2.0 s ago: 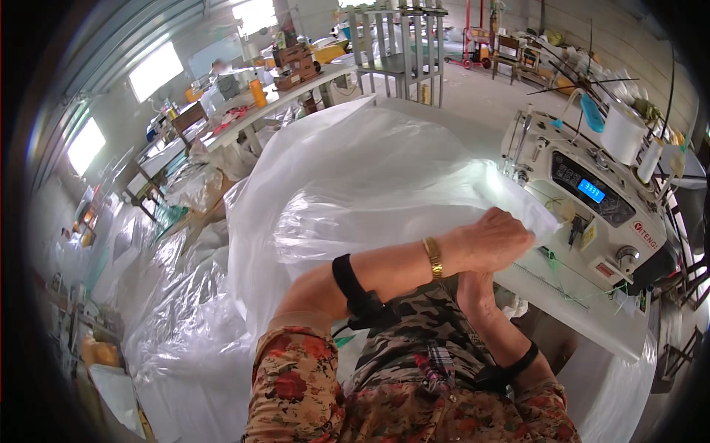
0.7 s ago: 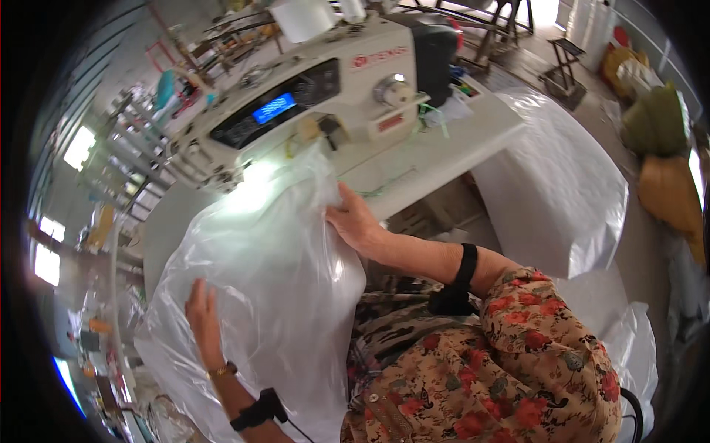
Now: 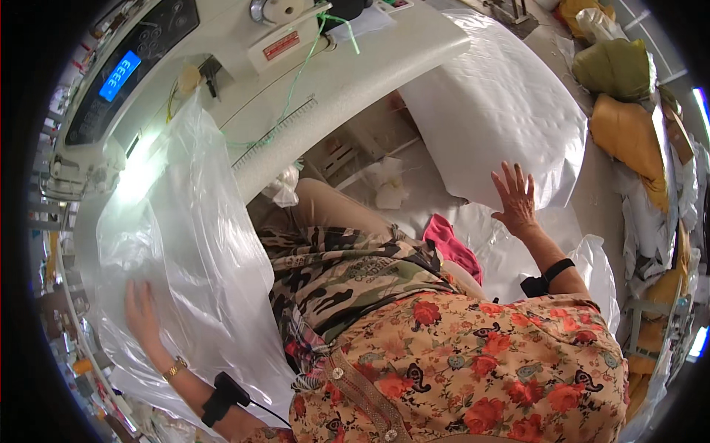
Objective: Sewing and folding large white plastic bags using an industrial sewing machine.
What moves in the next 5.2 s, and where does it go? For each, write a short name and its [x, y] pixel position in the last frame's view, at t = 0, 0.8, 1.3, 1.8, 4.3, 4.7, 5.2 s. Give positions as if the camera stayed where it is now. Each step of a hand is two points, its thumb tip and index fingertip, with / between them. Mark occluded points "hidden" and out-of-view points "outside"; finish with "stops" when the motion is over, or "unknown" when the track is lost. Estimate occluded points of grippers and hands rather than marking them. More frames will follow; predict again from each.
clear plastic liner sheet: [183, 266] [189, 262] [196, 265] [176, 273] [190, 268] [179, 255] [141, 278]
white woven plastic sheet: [499, 116] [487, 131] [512, 139] [533, 129] [508, 98] [565, 43] [579, 78]
left hand: [142, 286]/[130, 280] [141, 283]/[129, 276] [143, 284]/[131, 277] [140, 287]/[129, 279] [141, 288]/[130, 281] [132, 294]/[120, 284] [385, 227]/[301, 80]
right hand: [501, 209]/[502, 172] [557, 172]/[549, 152] [606, 195]/[602, 180] [634, 142]/[629, 129] [540, 90]/[532, 86] [658, 124]/[655, 117] [687, 157]/[685, 150]

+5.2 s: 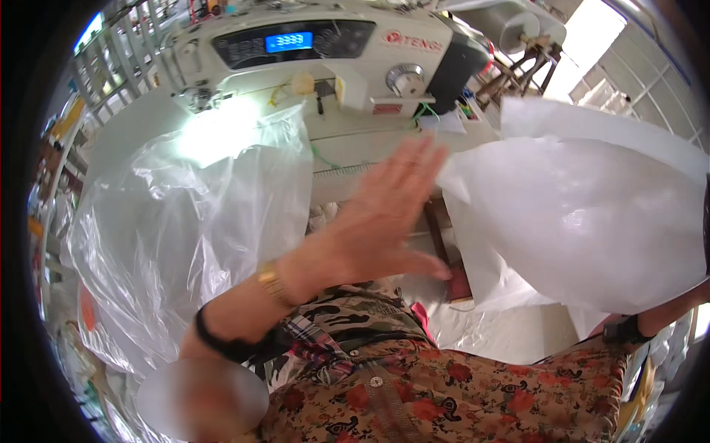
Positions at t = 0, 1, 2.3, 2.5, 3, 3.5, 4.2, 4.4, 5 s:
white woven plastic sheet: [582, 216] [418, 258] [225, 389] [219, 372] [238, 338] [208, 306] [136, 279] [137, 275] [125, 289]
white woven plastic sheet: [488, 271] hidden [487, 232] [510, 231] [517, 231] stops
left hand: [437, 268]/[443, 154] [202, 293]/[177, 211] [103, 375]/[91, 361] [99, 384]/[88, 372] unknown
right hand: [661, 285]/[661, 280] [656, 270]/[656, 264] [437, 270]/[427, 257] [455, 229]/[455, 206] [381, 235]/[361, 218] unknown

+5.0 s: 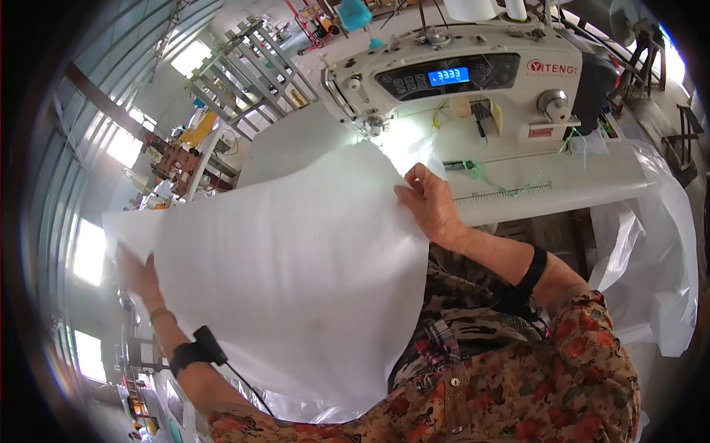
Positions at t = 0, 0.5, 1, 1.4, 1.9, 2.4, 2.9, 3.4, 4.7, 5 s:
clear plastic liner sheet: [416, 150] [416, 150] [318, 172] [286, 192] [285, 196] [220, 337] [230, 324] [366, 178] [408, 250] [431, 258]
white woven plastic sheet: [288, 277] [278, 261] [324, 271] [314, 300] [298, 300] [312, 302] [335, 290] [345, 280] [356, 276] [360, 272]
left hand: [148, 250]/[121, 240] [360, 176]/[349, 169] [365, 197]/[358, 188] [369, 199]/[362, 195] [366, 198]/[358, 199] [351, 191]/[339, 195] [344, 169]/[331, 184] [315, 137]/[311, 165] [323, 137]/[316, 162] [333, 137]/[326, 163]
right hand: [397, 188]/[408, 186] [397, 210]/[405, 191] [399, 155]/[395, 162] [385, 196]/[375, 194] [381, 195]/[378, 189] [372, 191]/[364, 198] [385, 262]/[399, 250] [408, 241]/[409, 257] [406, 247]/[406, 261] [420, 215]/[420, 216]

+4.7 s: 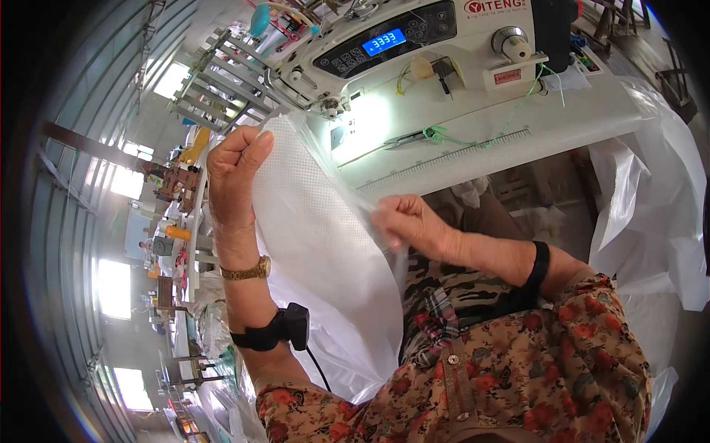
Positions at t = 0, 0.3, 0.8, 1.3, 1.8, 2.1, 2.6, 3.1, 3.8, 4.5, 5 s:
clear plastic liner sheet: [372, 221] [389, 226] [392, 240] [401, 251] [409, 260] [404, 265] [405, 246] [403, 248] [416, 233] [229, 306] [232, 312]
white woven plastic sheet: [322, 255] [322, 250] [307, 259] [311, 266] [270, 273] [269, 271] [275, 267] [271, 264] [288, 255] [302, 248] [297, 251]
left hand: [265, 134]/[265, 158] [271, 132]/[272, 157] [280, 138]/[282, 156] [313, 150]/[315, 158] [349, 146]/[343, 165] [356, 145]/[340, 172] [343, 145]/[340, 163] [338, 138]/[329, 157] [353, 137]/[350, 145] [368, 134]/[357, 134] [371, 162]/[361, 150]
right hand: [376, 219]/[380, 233] [384, 184]/[387, 185] [418, 244]/[428, 237] [327, 167]/[338, 193] [373, 182]/[361, 138] [372, 186]/[359, 144] [368, 147]/[363, 154] [349, 151]/[360, 162] [374, 156]/[372, 137] [372, 142]/[370, 137] [372, 144]/[375, 138]

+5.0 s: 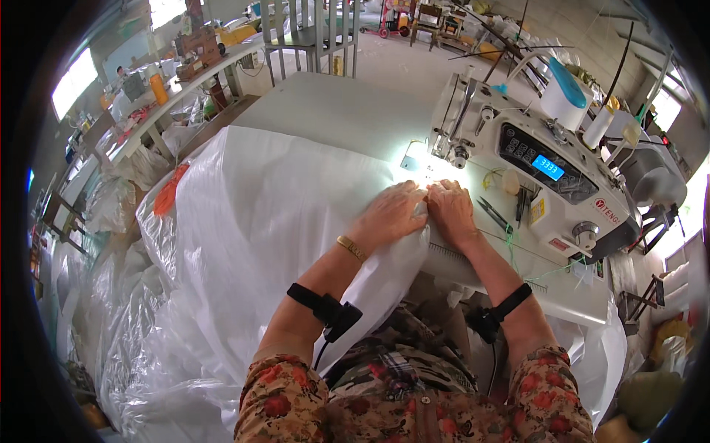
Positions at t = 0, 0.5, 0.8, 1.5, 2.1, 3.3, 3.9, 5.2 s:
clear plastic liner sheet: [159, 233] [165, 222] [166, 223] [171, 219] [173, 221] [179, 234] [187, 241] [424, 289]
white woven plastic sheet: [277, 227] [282, 220] [284, 221] [288, 219] [285, 219] [302, 243] [304, 243] [326, 257]
left hand: [424, 216]/[421, 198] [420, 206]/[420, 190] [420, 198]/[420, 185] [417, 192]/[420, 184] [415, 195]/[418, 184] [320, 172]/[316, 149] [321, 171]/[318, 148] [388, 335]/[388, 316]
right hand: [427, 199]/[431, 196] [428, 195]/[431, 190] [436, 188]/[440, 187] [444, 172]/[448, 174] [444, 171]/[445, 169] [326, 330]/[322, 328] [381, 280]/[381, 286] [408, 342]/[411, 339]

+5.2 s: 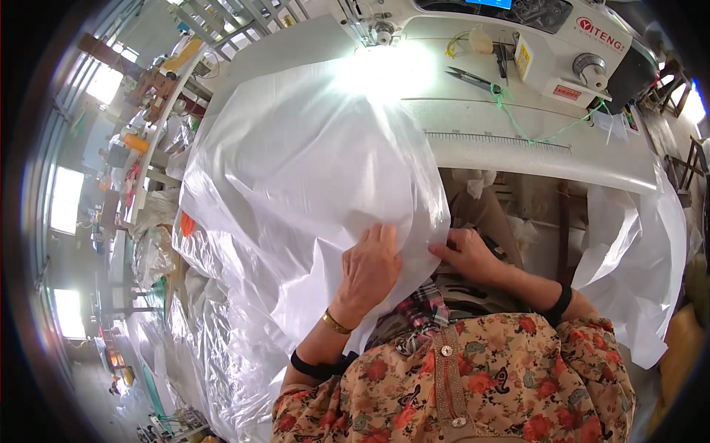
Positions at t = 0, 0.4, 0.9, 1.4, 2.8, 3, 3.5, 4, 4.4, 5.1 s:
clear plastic liner sheet: [427, 188] [395, 189] [366, 200] [363, 228] [347, 214] [317, 199] [345, 203] [374, 220] [183, 274] [182, 265]
white woven plastic sheet: [311, 194] [305, 196] [299, 203] [296, 209] [279, 221] [278, 218] [285, 204] [295, 224] [280, 227] [268, 218]
left hand: [401, 251]/[392, 231] [348, 258]/[347, 254] [312, 263]/[318, 261] [333, 267]/[333, 267] [333, 266]/[336, 271] [287, 239]/[285, 249] [331, 269]/[326, 271] [368, 274]/[362, 275] [375, 273]/[375, 272] [323, 259]/[319, 265]
right hand: [431, 252]/[437, 247] [434, 230]/[428, 186] [370, 253]/[380, 238] [384, 307]/[396, 303] [326, 338]/[340, 331] [333, 257]/[325, 238] [346, 280]/[343, 277] [420, 239]/[432, 241] [385, 286]/[392, 281] [330, 239]/[327, 237]

